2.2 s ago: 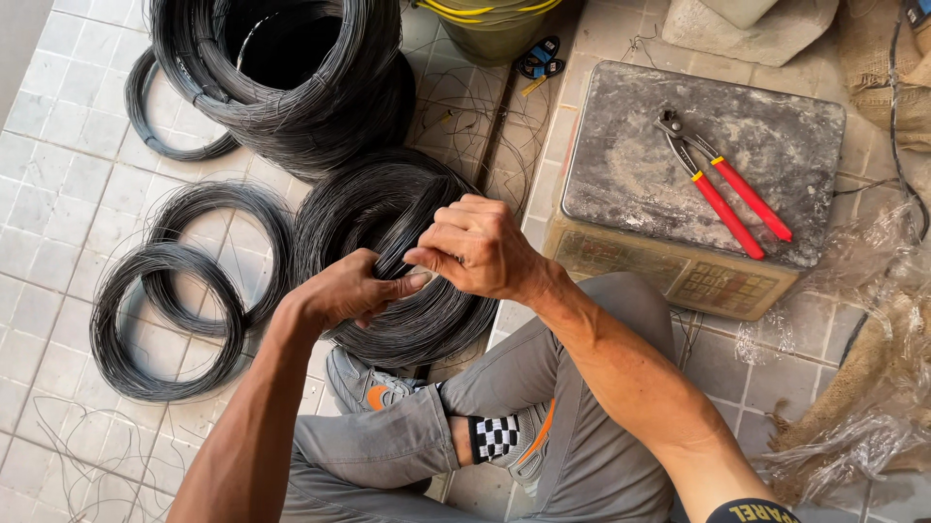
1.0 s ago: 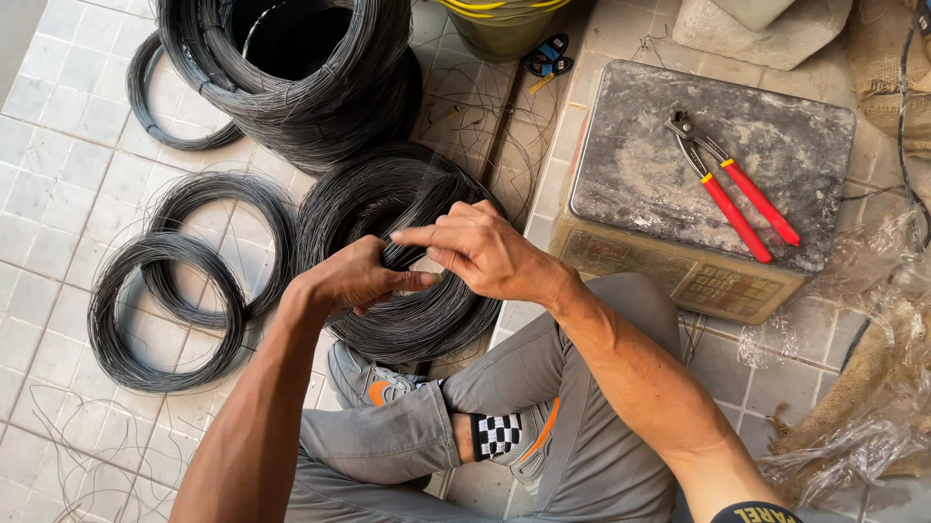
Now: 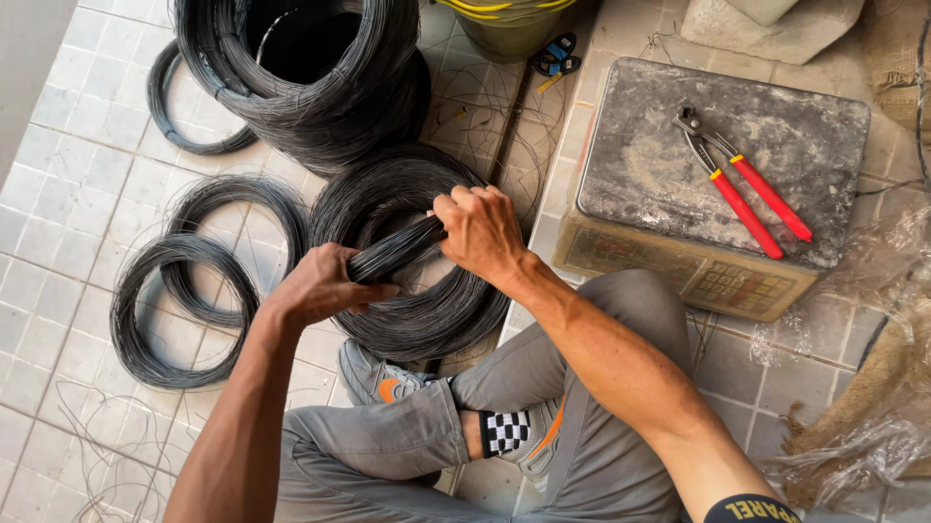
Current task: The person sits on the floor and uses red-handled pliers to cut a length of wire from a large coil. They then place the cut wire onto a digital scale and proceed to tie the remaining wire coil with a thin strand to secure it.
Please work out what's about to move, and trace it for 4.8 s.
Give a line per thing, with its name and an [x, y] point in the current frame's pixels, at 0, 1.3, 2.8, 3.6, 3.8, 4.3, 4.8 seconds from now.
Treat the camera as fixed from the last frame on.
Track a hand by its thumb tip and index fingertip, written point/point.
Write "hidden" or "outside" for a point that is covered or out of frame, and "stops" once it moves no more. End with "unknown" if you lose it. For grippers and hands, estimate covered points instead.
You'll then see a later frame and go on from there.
left hand: [402, 299]/[374, 299] [452, 274]/[409, 270] [411, 281]/[369, 194] [417, 234]/[386, 285] [405, 238]/[394, 279] [359, 211]/[357, 177] [373, 222]/[359, 184]
right hand: [451, 218]/[449, 225] [401, 231]/[436, 212] [366, 252]/[390, 224] [443, 245]/[402, 231] [417, 283]/[385, 240] [378, 243]/[391, 207] [398, 294]/[407, 269]

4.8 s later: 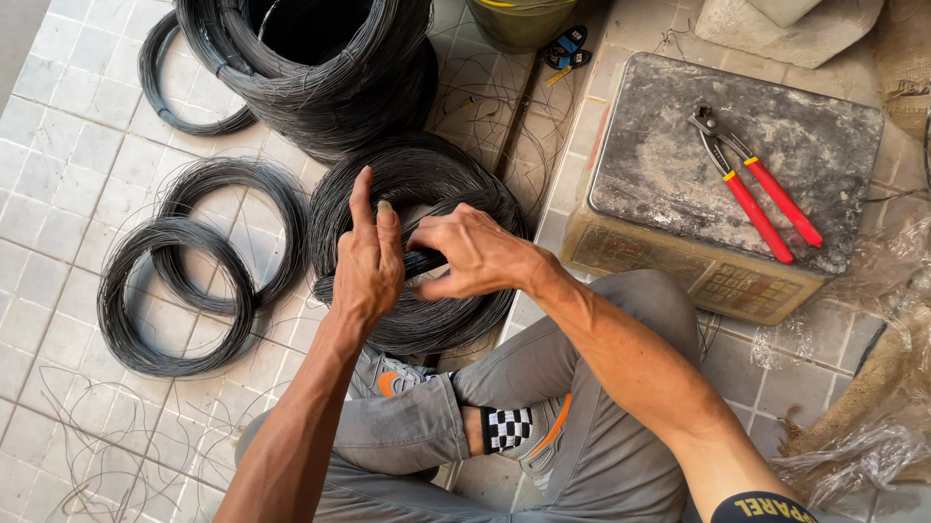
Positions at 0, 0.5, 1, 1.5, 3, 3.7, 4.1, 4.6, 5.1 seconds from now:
small black wire coil: [413, 259] [411, 258] [411, 257] [411, 244] [440, 239] [452, 242] [432, 246] [441, 242] [463, 239]
left hand: [385, 212]/[370, 172] [386, 205]/[389, 174] [401, 218]/[401, 183] [420, 230]/[395, 203] [435, 245]/[429, 226] [438, 278]/[411, 284] [378, 209]/[371, 240] [419, 229]/[399, 222] [439, 279]/[422, 245]
right hand: [409, 287]/[418, 262] [397, 293]/[414, 255] [399, 254]/[427, 265] [410, 288]/[409, 179] [452, 218]/[456, 205] [449, 176]/[489, 190] [450, 203]/[473, 220] [424, 237]/[411, 184] [456, 199]/[450, 159]

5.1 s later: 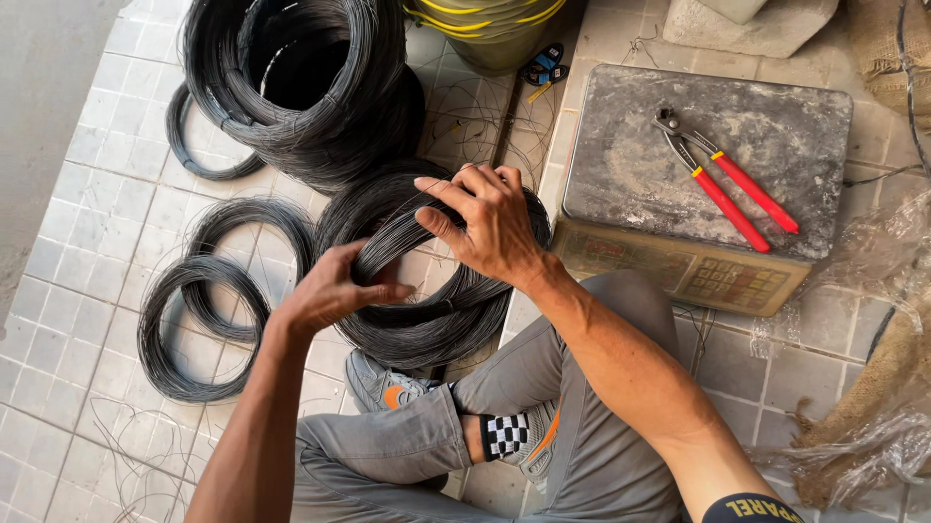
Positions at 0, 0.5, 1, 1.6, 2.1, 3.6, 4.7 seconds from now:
left hand: [414, 293]/[400, 263] [417, 265]/[421, 266] [430, 295]/[408, 308] [415, 276]/[393, 277] [418, 266]/[399, 264] [431, 271]/[393, 259] [410, 220]/[402, 251]
right hand: [420, 219]/[417, 183] [386, 263]/[389, 212] [390, 247]/[390, 179] [396, 233]/[401, 224] [397, 218]/[407, 216] [414, 219]/[454, 236] [472, 260]/[427, 236]

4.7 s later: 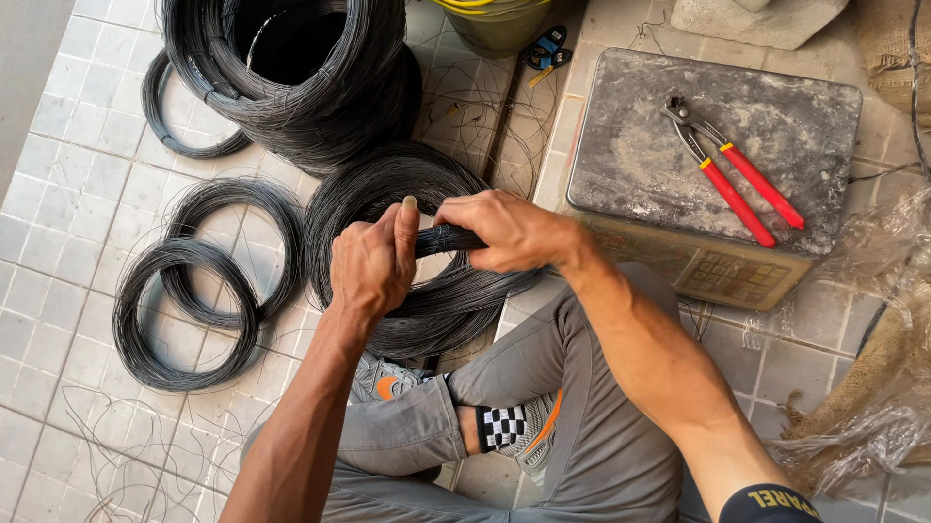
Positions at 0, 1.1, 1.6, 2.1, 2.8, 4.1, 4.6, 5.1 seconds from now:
left hand: [412, 207]/[402, 240] [435, 235]/[435, 214] [425, 239]/[429, 211] [390, 237]/[420, 213] [443, 248]/[408, 172] [446, 261]/[426, 240] [453, 269]/[440, 270] [452, 266]/[432, 286]
right hand: [475, 251]/[428, 224] [450, 239]/[429, 235] [413, 276]/[420, 234] [398, 267]/[415, 237] [414, 221]/[425, 189] [428, 237]/[436, 232] [429, 243]/[437, 239] [425, 229]/[432, 206]

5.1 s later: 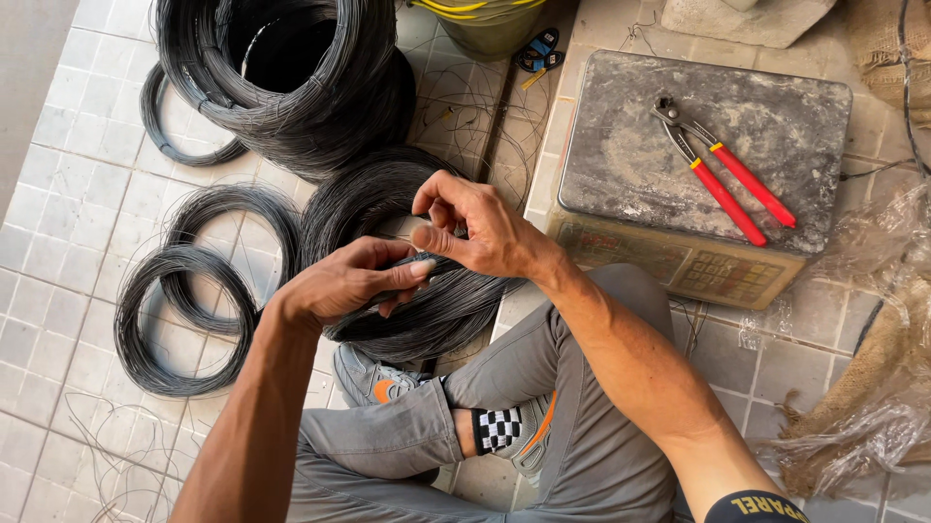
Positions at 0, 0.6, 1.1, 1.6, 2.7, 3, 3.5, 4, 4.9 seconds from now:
small black wire coil: [419, 276] [403, 269] [385, 254] [389, 264] [384, 269] [382, 254] [384, 241] [373, 241] [382, 240]
thin tie wire strand: hidden hidden hidden hidden hidden hidden hidden [396, 153] [410, 217]
left hand: [438, 271]/[419, 292] [366, 241]/[369, 280] [310, 269]/[318, 243] [389, 279]/[373, 286] [363, 284]/[348, 280] [362, 266]/[339, 264] [365, 258]/[338, 252] [387, 264]/[334, 217] [377, 253]/[355, 228]
right hand: [410, 235]/[419, 212] [427, 239]/[430, 212] [426, 193]/[459, 211] [397, 224]/[427, 215] [395, 263]/[395, 248] [381, 272]/[390, 229] [490, 155]/[509, 157] [411, 149]/[408, 132] [418, 203]/[417, 199]

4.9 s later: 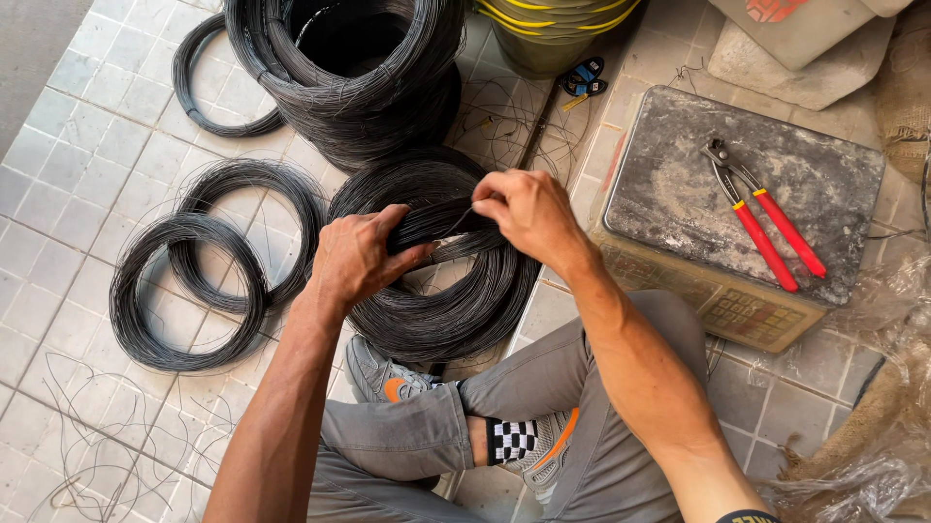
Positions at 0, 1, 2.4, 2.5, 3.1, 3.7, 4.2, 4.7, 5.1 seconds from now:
small black wire coil: [429, 235] [435, 237] [442, 282] [442, 282] [430, 249] [420, 255] [412, 261] [405, 278] [402, 280]
thin tie wire strand: [464, 216] [468, 205] [447, 268] [448, 269] hidden hidden hidden [416, 276] hidden
left hand: [424, 247]/[403, 220] [438, 256]/[403, 225] [462, 313]/[439, 274] [464, 311]/[447, 272] [417, 264]/[378, 273] [413, 240]/[377, 268] [402, 233]/[381, 270] [436, 303]/[405, 310] [460, 327]/[427, 304]
right hand: [476, 204]/[474, 199] [486, 178]/[495, 180] [444, 269]/[452, 264] [449, 271]/[455, 267] [416, 253]/[445, 280] [411, 312]/[416, 311] [432, 258]/[438, 261] [409, 253]/[448, 246] [412, 272]/[448, 266]

